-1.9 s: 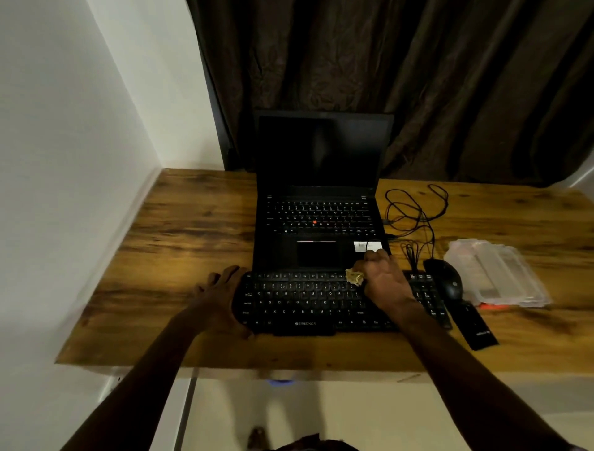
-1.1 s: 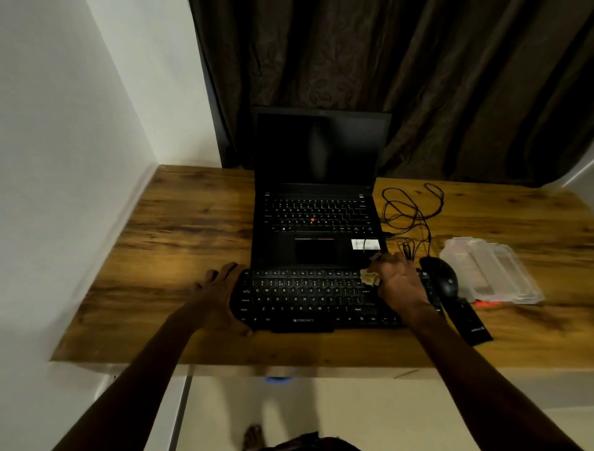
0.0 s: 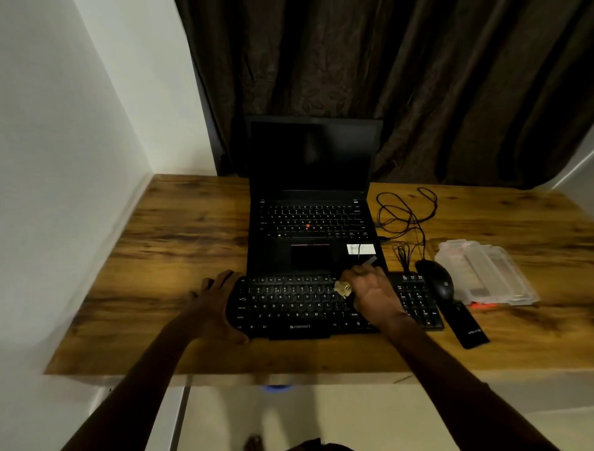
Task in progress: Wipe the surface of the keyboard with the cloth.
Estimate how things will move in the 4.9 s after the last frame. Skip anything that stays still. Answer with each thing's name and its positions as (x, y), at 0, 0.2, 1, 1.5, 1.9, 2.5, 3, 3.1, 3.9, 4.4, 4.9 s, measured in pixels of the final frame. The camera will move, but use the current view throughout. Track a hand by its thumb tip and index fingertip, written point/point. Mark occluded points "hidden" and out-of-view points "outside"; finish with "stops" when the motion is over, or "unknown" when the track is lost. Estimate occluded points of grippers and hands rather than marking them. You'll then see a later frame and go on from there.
yellow cloth: (343, 288) (346, 287) (315, 290) (299, 289) (294, 288) (245, 299) (247, 289) (244, 289) (245, 296) (243, 310) (279, 288)
right hand: (355, 295)/(340, 273) (362, 291)/(344, 271) (327, 294)/(312, 277) (310, 290)/(295, 275) (304, 290)/(289, 277) (258, 294)/(242, 284) (259, 288)/(243, 276) (257, 287)/(241, 275) (259, 294)/(243, 287) (249, 314)/(245, 302) (278, 293)/(287, 281)

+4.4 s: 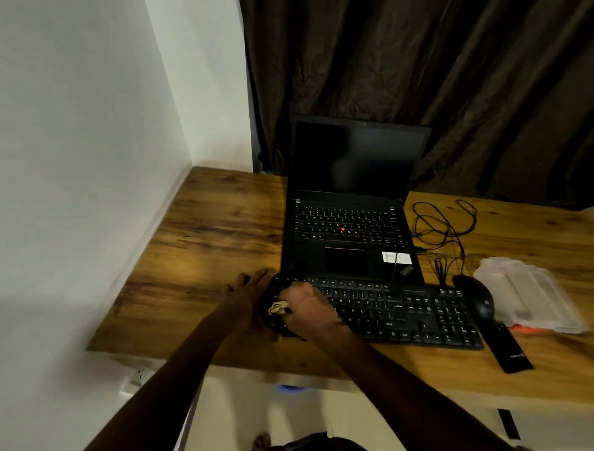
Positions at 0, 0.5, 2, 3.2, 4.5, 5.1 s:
yellow cloth: (278, 308) (314, 289) (370, 297) (325, 311) (295, 312) (309, 321)
left hand: (277, 338)/(274, 268) (279, 343)/(275, 269) (288, 344)/(285, 267) (292, 345)/(280, 264) (281, 345)/(278, 262) (283, 344)/(278, 263)
right hand: (284, 312)/(280, 300) (313, 294)/(322, 283) (368, 304)/(372, 295) (327, 319)/(331, 304) (302, 323)/(302, 304) (319, 335)/(315, 316)

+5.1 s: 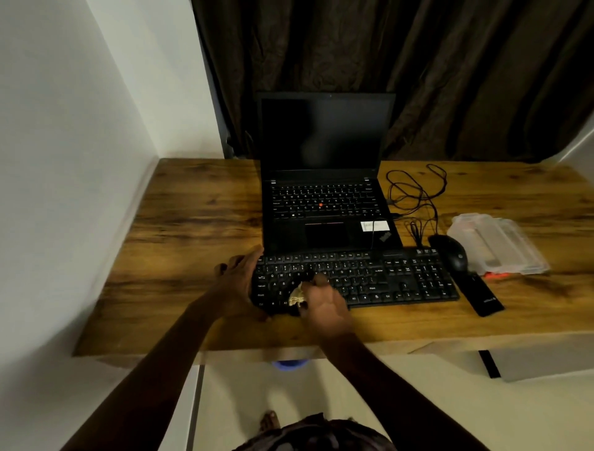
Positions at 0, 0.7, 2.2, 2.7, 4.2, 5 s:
yellow cloth: (297, 296) (319, 295) (388, 294) (411, 290) (407, 263) (415, 261)
left hand: (273, 321)/(260, 245) (270, 322)/(260, 246) (379, 311)/(361, 245) stops
right hand: (307, 308)/(302, 290) (328, 304)/(322, 287) (398, 302)/(387, 282) (419, 300)/(410, 275) (417, 268)/(413, 256) (432, 267)/(419, 244)

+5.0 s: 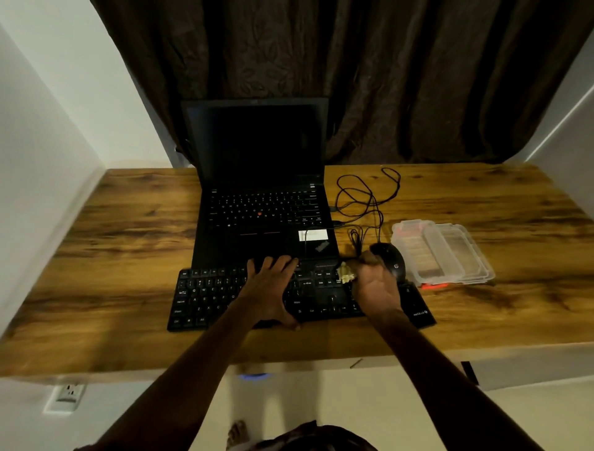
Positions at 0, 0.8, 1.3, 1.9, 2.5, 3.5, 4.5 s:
yellow cloth: (346, 272) (360, 278) (361, 275) (327, 306) (275, 302) (216, 292) (232, 282)
left hand: (301, 328)/(295, 256) (300, 327)/(295, 256) (300, 328)/(294, 256) (302, 328)/(295, 255) (252, 336)/(245, 259) (187, 337)/(187, 260) (229, 297)/(228, 263)
right hand: (361, 279)/(351, 255) (372, 282)/(363, 262) (373, 283)/(369, 257) (334, 313)/(337, 289) (283, 312)/(280, 290) (226, 299)/(226, 282) (240, 269)/(239, 264)

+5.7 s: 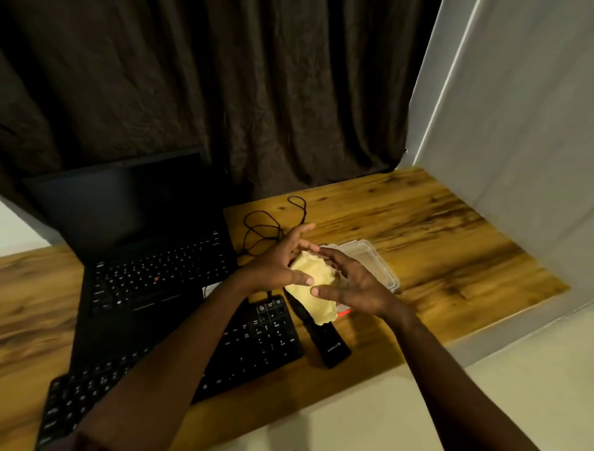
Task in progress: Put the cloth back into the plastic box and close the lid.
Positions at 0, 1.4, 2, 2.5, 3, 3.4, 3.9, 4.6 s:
yellow cloth: (314, 285) (325, 260) (332, 261) (323, 272) stops
small black rectangular cleaner bottle: (328, 342) (328, 342) (328, 342) (328, 342) (321, 329) (329, 264) (320, 271) (330, 276)
clear plastic box with hinged lid and orange clips: (362, 267) (362, 267) (362, 267) (362, 267) (362, 267) (362, 267) (351, 273) (345, 275)
left hand: (315, 284)/(314, 229) (321, 276)/(324, 264) (327, 276)/(333, 260) (306, 249)/(315, 244) (289, 275)/(298, 272) (302, 281)/(302, 265) (324, 308)/(308, 257) (327, 303)/(304, 258)
right hand: (312, 291)/(312, 253) (329, 289)/(333, 249) (325, 302)/(325, 269) (321, 310)/(337, 308) (305, 340)/(329, 318) (318, 274)/(339, 256) (322, 278)/(333, 245) (375, 275)/(394, 265)

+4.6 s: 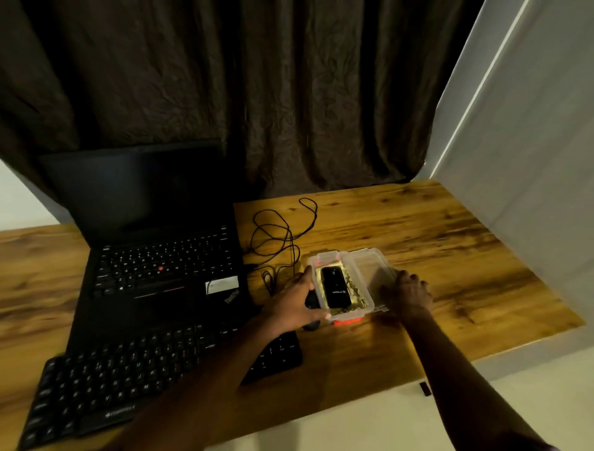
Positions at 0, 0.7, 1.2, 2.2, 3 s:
clear plastic box with hinged lid and orange clips: (350, 285) (340, 285) (338, 280) (340, 286) (342, 287)
left hand: (331, 312)/(311, 263) (327, 304)/(319, 282) (317, 282)/(316, 272) (326, 278)/(321, 249) (338, 296)/(317, 245)
right hand: (382, 288)/(402, 280) (359, 276)/(358, 262) (321, 310)/(329, 289) (349, 318)/(351, 282) (363, 313)/(364, 309)

